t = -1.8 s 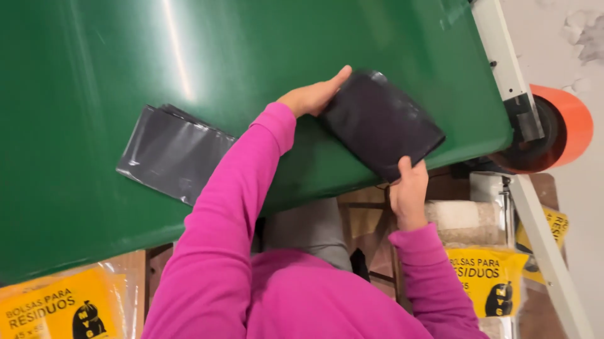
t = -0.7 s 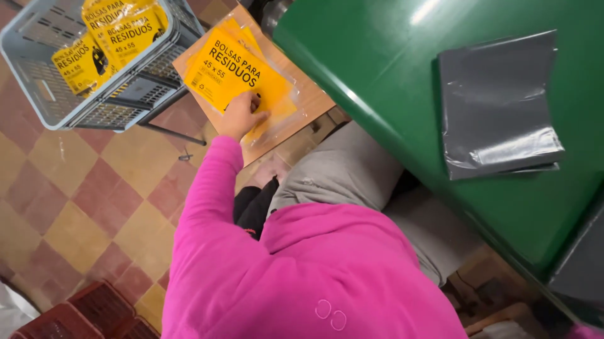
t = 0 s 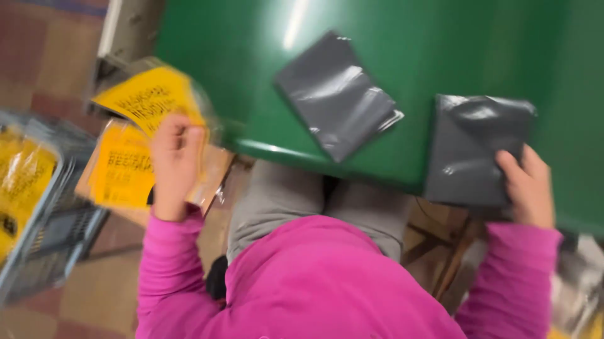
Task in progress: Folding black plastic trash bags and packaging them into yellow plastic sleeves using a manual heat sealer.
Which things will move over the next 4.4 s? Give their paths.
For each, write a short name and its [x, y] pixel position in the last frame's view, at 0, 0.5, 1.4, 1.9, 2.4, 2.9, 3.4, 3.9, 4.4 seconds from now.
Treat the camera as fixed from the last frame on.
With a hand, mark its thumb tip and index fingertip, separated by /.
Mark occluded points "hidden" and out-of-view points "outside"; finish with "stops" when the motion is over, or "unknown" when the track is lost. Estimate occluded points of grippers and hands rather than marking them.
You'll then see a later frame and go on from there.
folded black trash bags: [477, 151] [469, 197] [428, 160] [439, 146] [575, 56] outside [592, 213] hidden hidden
folded black trash bags: [338, 96] [338, 96] [338, 96] [338, 96] [338, 96] [338, 96] [338, 96] [338, 96] [294, 109]
yellow printed plastic sleeve: [156, 102] [421, 58] [456, 55] [447, 43] [486, 55] [508, 142] [444, 225] [400, 210] [462, 107]
left hand: [200, 127]/[199, 126] [423, 120]/[423, 102] [469, 105]/[467, 100] [437, 100]/[456, 89] [496, 66]/[502, 43] [502, 92]/[528, 51] [502, 218]/[579, 143] [501, 153]/[488, 149] [257, 67]/[236, 53]
right hand: [500, 154]/[499, 141] [503, 196]/[501, 175] [453, 147]/[448, 130] [459, 122]/[470, 109] [585, 51]/outside [536, 142]/outside outside [464, 188]/[514, 157] [524, 121]/[521, 134]

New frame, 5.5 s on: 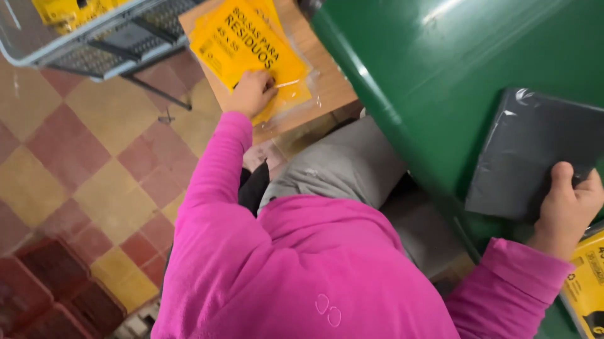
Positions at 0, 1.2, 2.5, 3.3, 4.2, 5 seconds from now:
folded black trash bags: [533, 155] [461, 223] outside [600, 261] hidden hidden
yellow printed plastic sleeve: [587, 281] [587, 281] [587, 281] [587, 281] [587, 281] [584, 263]
yellow printed plastic sleeve: [247, 52] [481, 93] [522, 135] [507, 231] [547, 185] [538, 189]
left hand: [275, 93]/[269, 89] [493, 158]/[493, 151] [593, 142]/outside outside [589, 232]/outside [588, 243]/outside
right hand: [560, 167]/[562, 161] [508, 249]/[510, 233] unknown

